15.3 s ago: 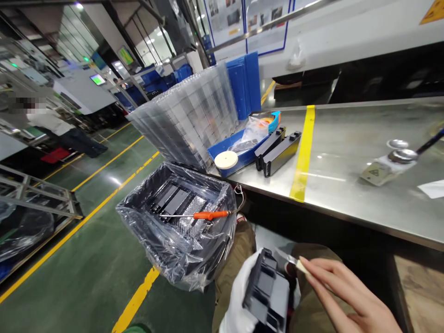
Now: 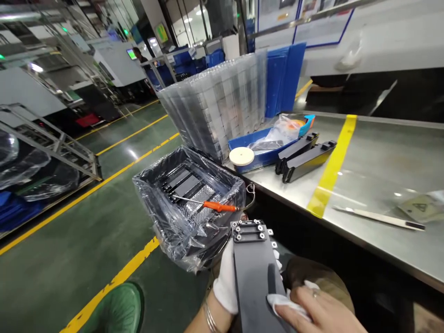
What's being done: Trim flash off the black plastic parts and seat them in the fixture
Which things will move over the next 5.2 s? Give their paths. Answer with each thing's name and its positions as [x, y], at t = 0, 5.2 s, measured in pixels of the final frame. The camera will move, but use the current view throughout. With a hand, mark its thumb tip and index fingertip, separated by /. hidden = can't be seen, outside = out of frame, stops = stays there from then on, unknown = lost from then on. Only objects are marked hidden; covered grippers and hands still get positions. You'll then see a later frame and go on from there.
stack of black plastic parts: [257, 277] outside
left hand: [248, 228]/[262, 244] [277, 311]/[292, 331]
right hand: [298, 305]/[275, 290] outside/[291, 306]

